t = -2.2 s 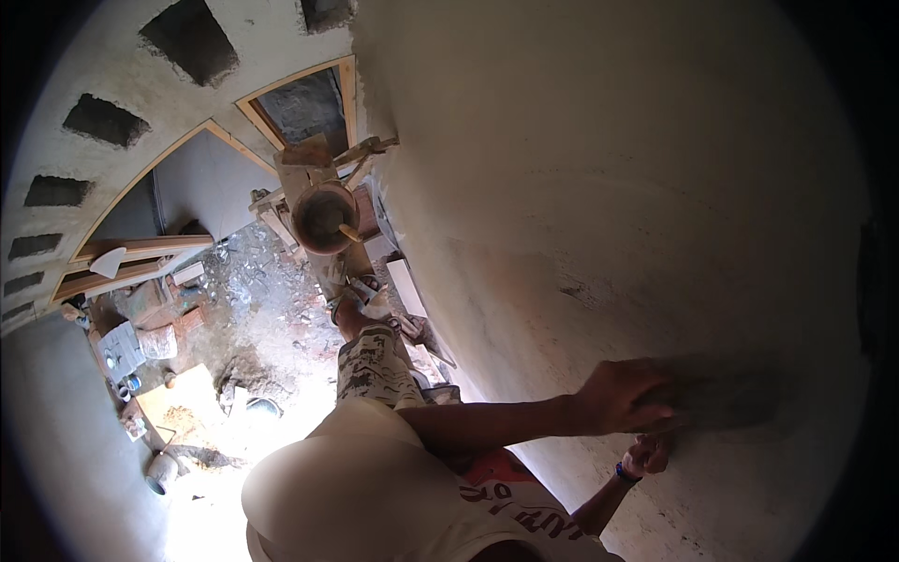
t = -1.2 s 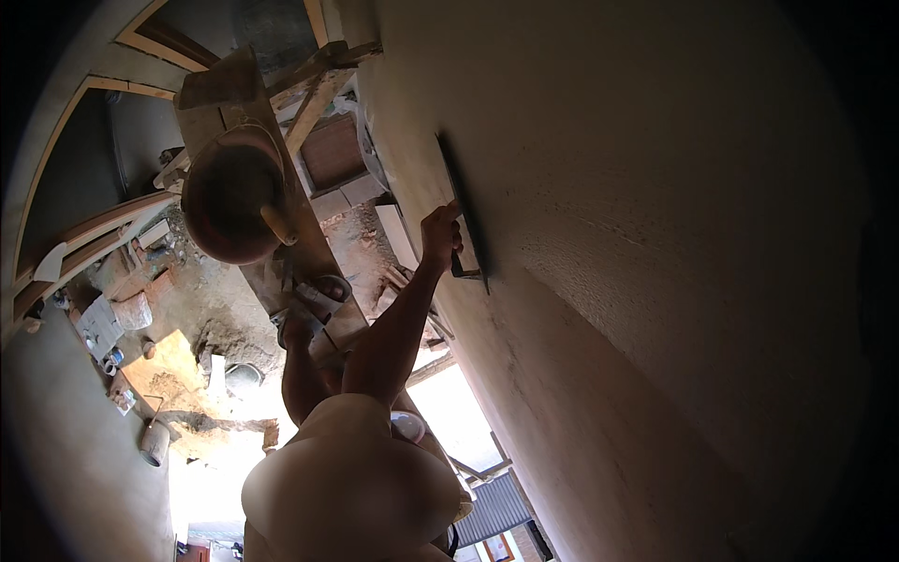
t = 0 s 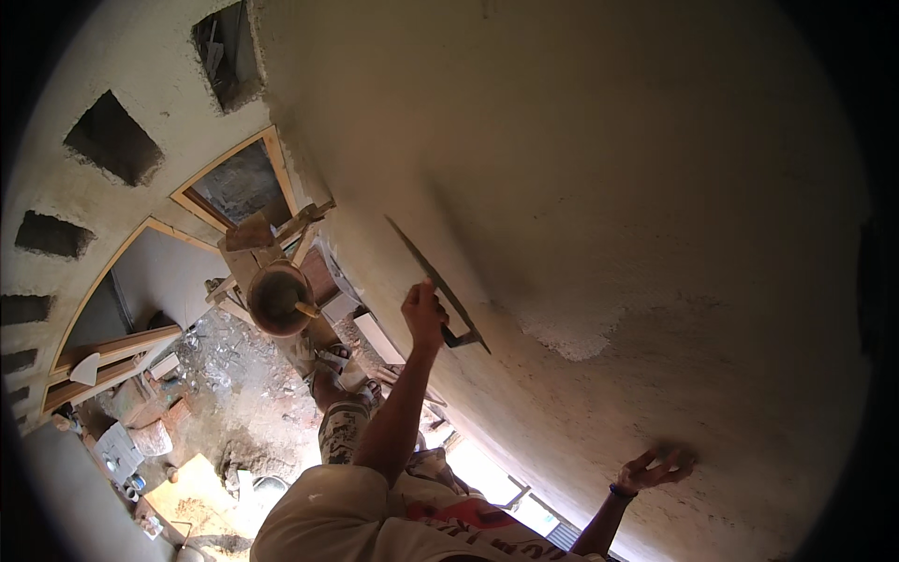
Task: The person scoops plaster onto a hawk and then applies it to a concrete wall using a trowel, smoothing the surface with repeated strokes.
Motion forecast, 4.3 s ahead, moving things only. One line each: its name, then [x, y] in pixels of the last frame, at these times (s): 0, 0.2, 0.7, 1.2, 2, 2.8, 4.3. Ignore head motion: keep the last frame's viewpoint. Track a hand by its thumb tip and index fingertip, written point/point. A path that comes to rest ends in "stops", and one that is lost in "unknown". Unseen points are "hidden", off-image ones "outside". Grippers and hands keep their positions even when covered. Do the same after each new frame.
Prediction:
rectangular metal plastering trowel: [441, 288] [450, 236] [709, 399] [704, 373] [718, 301] [605, 436] [815, 269]
left hand: [427, 279]/[434, 291] [432, 229]/[438, 244] [688, 429]/[682, 397] [689, 403]/[683, 375] [715, 336]/[693, 319] [589, 450]/[589, 423] [786, 308]/[800, 246]
right hand: [660, 449]/[683, 448] [652, 443]/[679, 440] [642, 443]/[669, 434] [640, 443]/[665, 433] [647, 442]/[660, 433] [671, 511]/[683, 508] unknown

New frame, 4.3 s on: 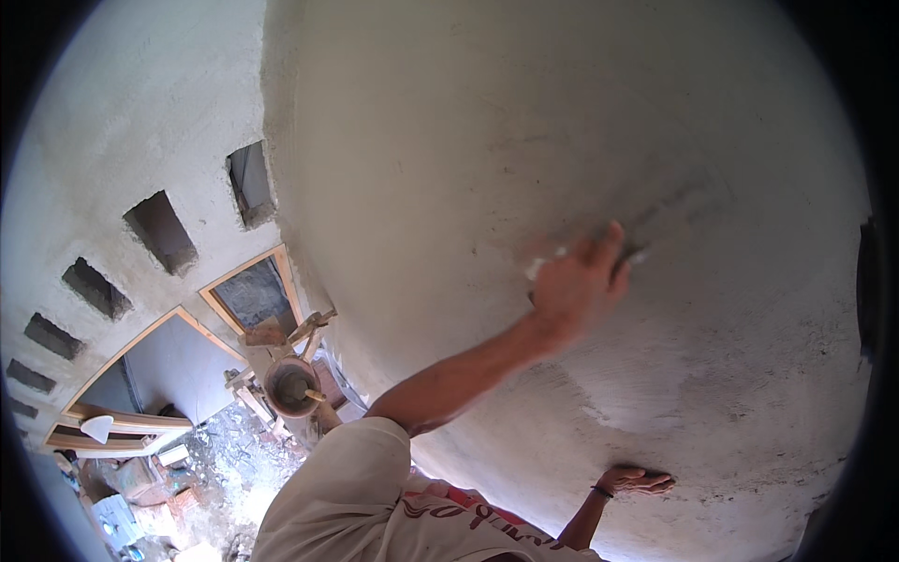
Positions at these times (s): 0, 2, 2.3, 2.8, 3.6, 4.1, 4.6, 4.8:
rectangular metal plastering trowel: [632, 236] [449, 198] [534, 132] [387, 149] [626, 301] [394, 180] [587, 358] [448, 250]
left hand: [619, 274]/[607, 229] [450, 209]/[444, 191] [518, 181]/[505, 150] [387, 146]/[387, 144] [614, 331]/[624, 291] [391, 189]/[391, 186] [573, 374]/[578, 338] [449, 255]/[443, 236]

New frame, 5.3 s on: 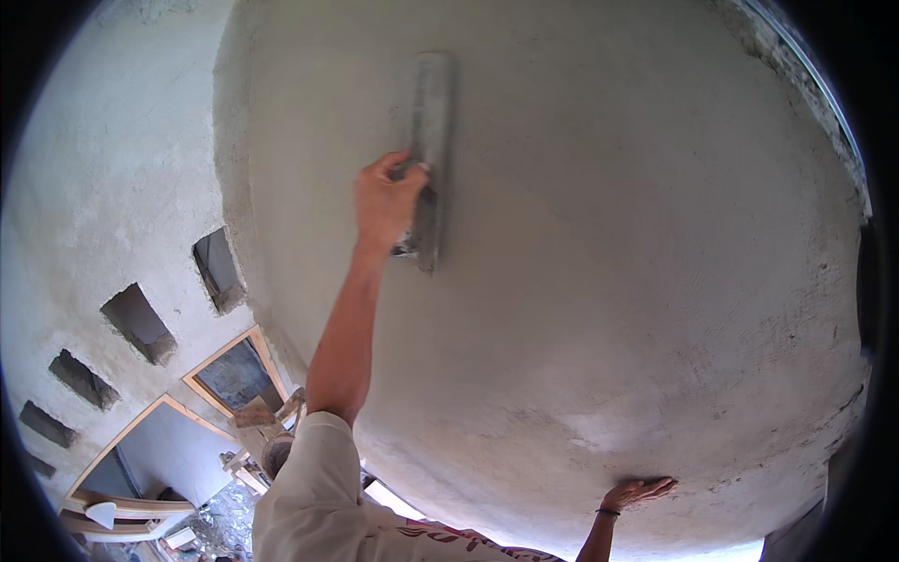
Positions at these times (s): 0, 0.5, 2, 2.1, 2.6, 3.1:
rectangular metal plastering trowel: [426, 159] [640, 358] [503, 417] [545, 417] [607, 451] [735, 241]
left hand: [421, 171]/[409, 159] [627, 388]/[638, 359] [503, 424]/[496, 418] [544, 430]/[528, 419] [590, 473]/[587, 447] [727, 265]/[719, 223]

